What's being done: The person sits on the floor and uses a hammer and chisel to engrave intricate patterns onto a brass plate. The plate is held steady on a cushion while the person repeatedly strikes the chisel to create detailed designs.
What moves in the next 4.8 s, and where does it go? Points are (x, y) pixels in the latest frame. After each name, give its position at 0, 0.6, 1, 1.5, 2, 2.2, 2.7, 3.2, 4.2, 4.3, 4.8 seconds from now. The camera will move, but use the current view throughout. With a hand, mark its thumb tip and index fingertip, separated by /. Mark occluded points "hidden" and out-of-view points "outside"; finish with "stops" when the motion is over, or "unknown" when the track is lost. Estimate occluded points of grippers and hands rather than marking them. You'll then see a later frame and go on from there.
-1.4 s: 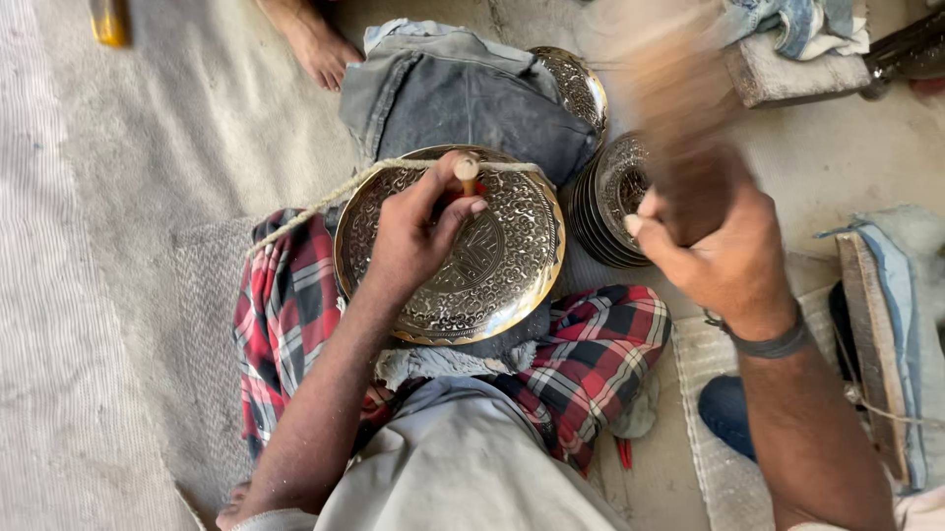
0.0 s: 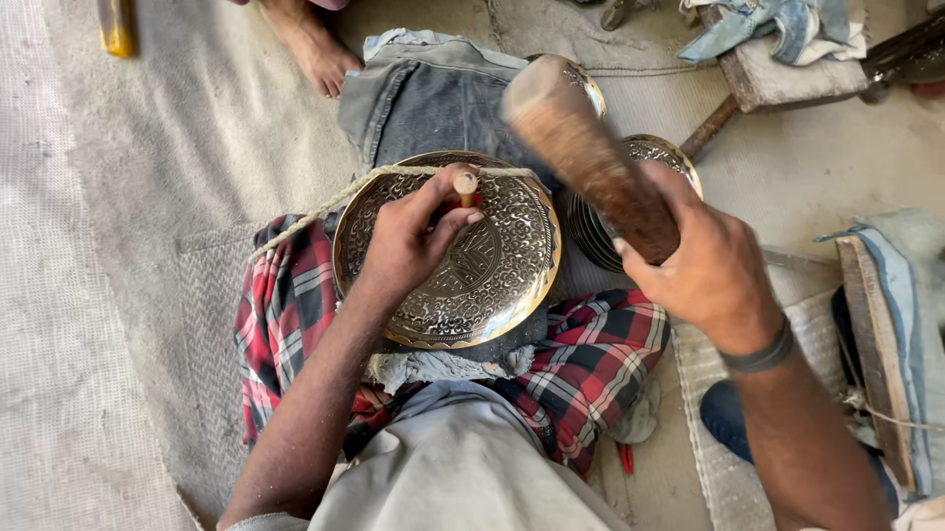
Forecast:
wooden mallet stick: (605, 174) (603, 193) (629, 219) (609, 203) (584, 209) (626, 171) (637, 145) (592, 212) (618, 200) (592, 219) (623, 209)
left hand: (479, 217)/(469, 170) (481, 220)/(471, 169) (482, 224)/(470, 190) (478, 223)/(470, 171) (479, 225)/(469, 169) (475, 226)/(466, 175) (476, 227)/(468, 180) (474, 229)/(468, 175) (479, 232)/(479, 178) stops
right hand: (626, 244)/(649, 158) (641, 228)/(638, 162) (653, 243)/(634, 172) (637, 240)/(632, 170) (625, 265)/(631, 187) (635, 224)/(673, 156) (630, 230)/(656, 148) (631, 254)/(633, 178) (622, 257)/(640, 194) (630, 273)/(639, 200) (625, 261)/(647, 203)

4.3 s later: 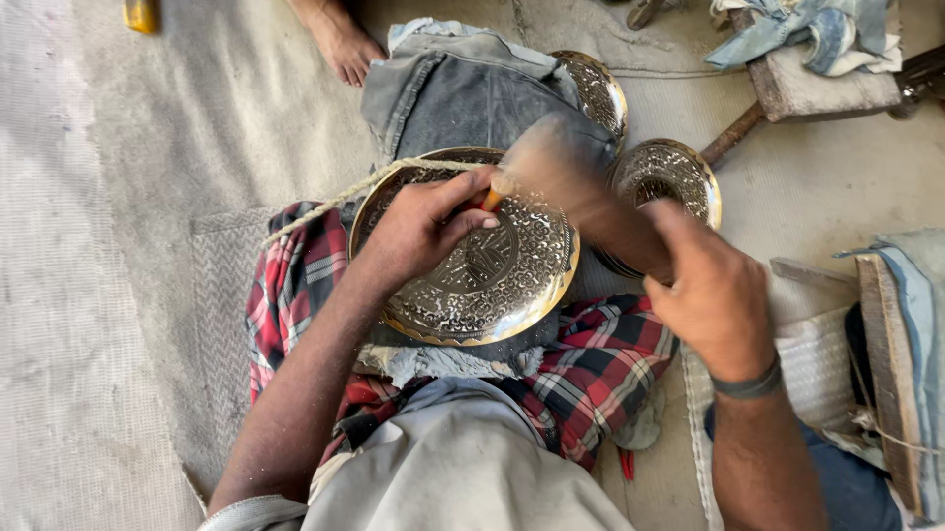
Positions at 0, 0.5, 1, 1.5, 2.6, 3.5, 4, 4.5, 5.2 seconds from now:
wooden mallet stick: (608, 220) (641, 210) (656, 215) (609, 234) (684, 95) (641, 116) (729, 98) (745, 100) (606, 149)
orange-handled chisel: (493, 198) (494, 205) (495, 206) (494, 208) (457, 182) (462, 179) (465, 176) (462, 179) (472, 184)
left hand: (492, 227)/(496, 174) (492, 229)/(498, 179) (492, 234)/(501, 182) (489, 234)/(506, 185) (478, 204)/(450, 161) (482, 197)/(460, 150) (483, 194)/(461, 145) (482, 197)/(464, 148) (483, 207)/(469, 161)
right hand: (646, 276)/(660, 203) (640, 264)/(667, 206) (635, 266)/(663, 211) (624, 282)/(651, 224) (628, 179)/(660, 98) (622, 201)/(649, 116) (656, 188)/(710, 86) (666, 196)/(716, 97) (652, 235)/(664, 143)

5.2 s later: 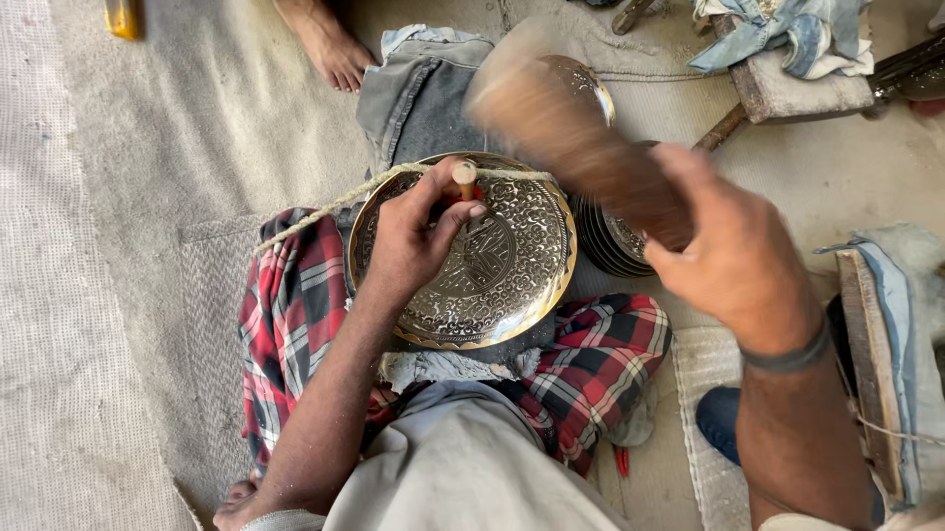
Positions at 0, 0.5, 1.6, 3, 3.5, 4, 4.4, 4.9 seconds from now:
wooden mallet stick: (598, 155) (599, 195) (606, 179) (625, 222) (604, 213) (597, 290) (724, 272) (666, 232)
orange-handled chisel: (467, 187) (468, 196) (464, 197) (471, 197) (453, 198) (504, 202) (529, 202) (531, 201)
left hand: (477, 210)/(464, 165) (477, 217)/(469, 160) (472, 219)/(463, 168) (475, 223)/(472, 168) (460, 217)/(455, 178) (500, 232)/(517, 177) (520, 220)/(550, 176) (516, 217)/(554, 183)
right hand: (642, 238)/(654, 150) (637, 243)/(639, 160) (643, 230)/(651, 154) (646, 260)/(643, 181) (616, 270)/(640, 208) (574, 342)/(600, 306) (619, 291)/(670, 251) (611, 281)/(645, 251)

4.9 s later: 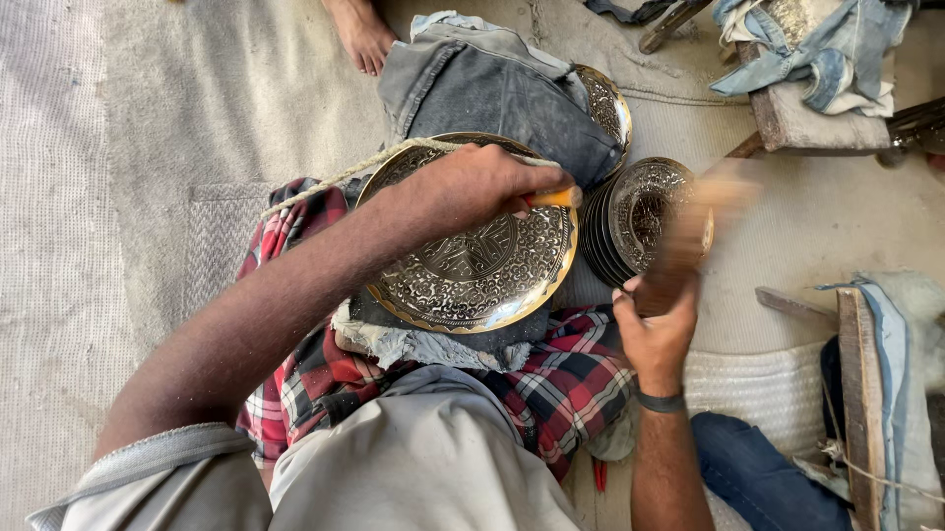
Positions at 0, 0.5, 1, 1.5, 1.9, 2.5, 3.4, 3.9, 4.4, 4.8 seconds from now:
wooden mallet stick: (682, 248) (645, 206) (666, 150) (680, 218) (733, 184) (626, 194) (723, 182) (681, 192) (639, 236) (739, 191)
orange-handled chisel: (551, 198) (532, 182) (478, 178) (512, 180) (512, 185) (512, 183) (509, 184) (509, 185) stops
left hand: (534, 212)/(576, 182) (524, 208)/(539, 162) (496, 201)/(474, 154) (511, 208)/(515, 151) (511, 216)/(520, 160) (510, 215)/(513, 160) (510, 216)/(514, 160) (509, 216)/(511, 161) (508, 219)/(513, 164) (502, 222)/(512, 170)
right hand: (620, 291)/(658, 265) (656, 271)/(688, 213) (648, 238)/(675, 141) (662, 283)/(704, 220) (671, 245)/(711, 202) (665, 262)/(694, 189) (669, 253)/(706, 188) (650, 259)/(686, 210) (657, 275)/(674, 204) (641, 268)/(674, 229)

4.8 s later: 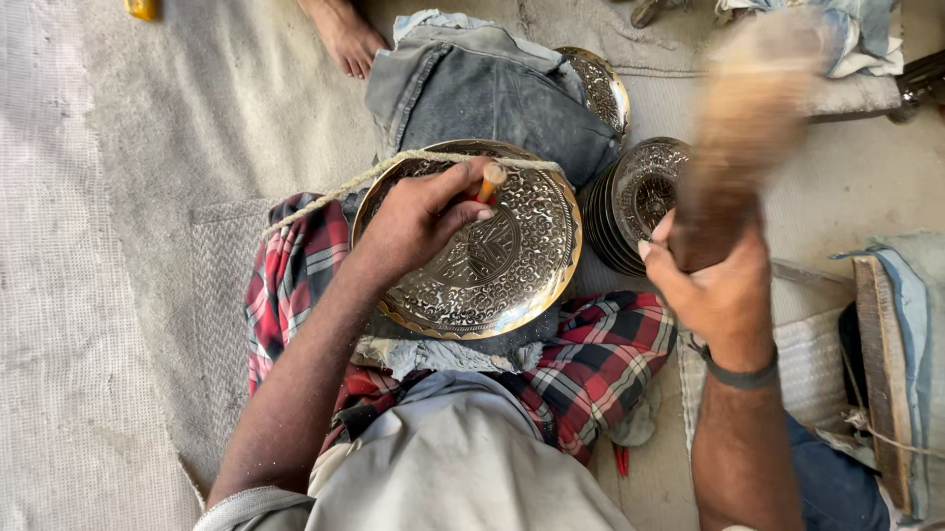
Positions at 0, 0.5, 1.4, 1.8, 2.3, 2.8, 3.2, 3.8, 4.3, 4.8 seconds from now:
wooden mallet stick: (728, 159) (611, 218) (573, 254) (596, 240) (585, 227) (643, 219) (692, 154) (671, 172) (641, 216) (706, 157)
orange-handled chisel: (487, 187) (294, 182) (334, 113) (362, 149) (384, 142) (488, 191) (495, 190) stops
left hand: (486, 218)/(489, 164) (321, 191)/(278, 163) (360, 123)/(321, 90) (378, 177)/(360, 136) (392, 167)/(374, 126) (491, 221)/(486, 167) (497, 220)/(495, 168) (496, 218)/(497, 164) stops
right hand: (634, 250)/(664, 206) (563, 275)/(595, 241) (539, 298)/(583, 253) (553, 289)/(587, 242) (558, 291)/(584, 244) (614, 282)/(644, 244) (640, 226)/(663, 177) (649, 234)/(672, 177) (657, 243)/(665, 175) (658, 240)/(686, 167)

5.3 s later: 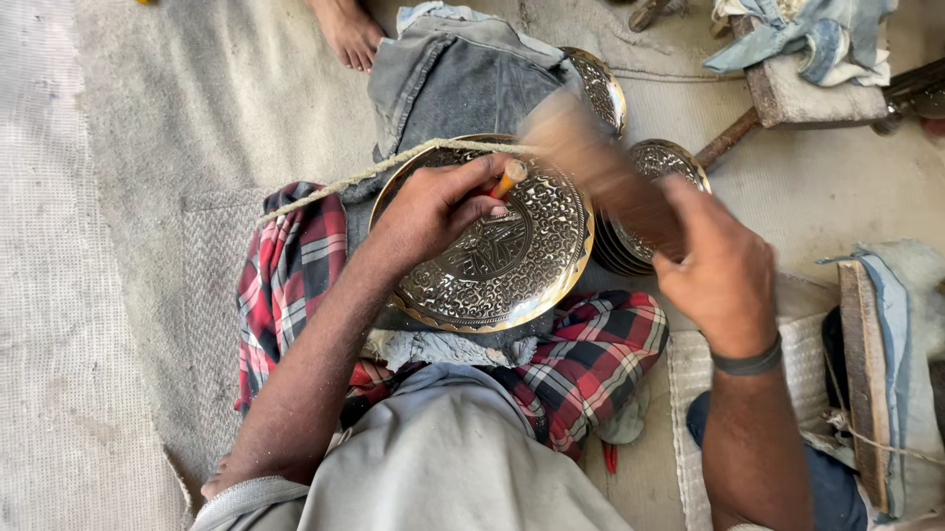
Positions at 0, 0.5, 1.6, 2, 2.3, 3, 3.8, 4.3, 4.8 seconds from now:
wooden mallet stick: (620, 186) (619, 189) (634, 184) (653, 192) (624, 188) (679, 160) (668, 176) (612, 218) (679, 180)
right hand: (650, 236)/(676, 169) (649, 242)/(665, 186) (641, 248)/(669, 190) (637, 257)/(667, 195) (641, 256)/(672, 192) (653, 225)/(689, 167) (641, 236)/(671, 183) (632, 267)/(660, 206) (631, 236)/(673, 196)

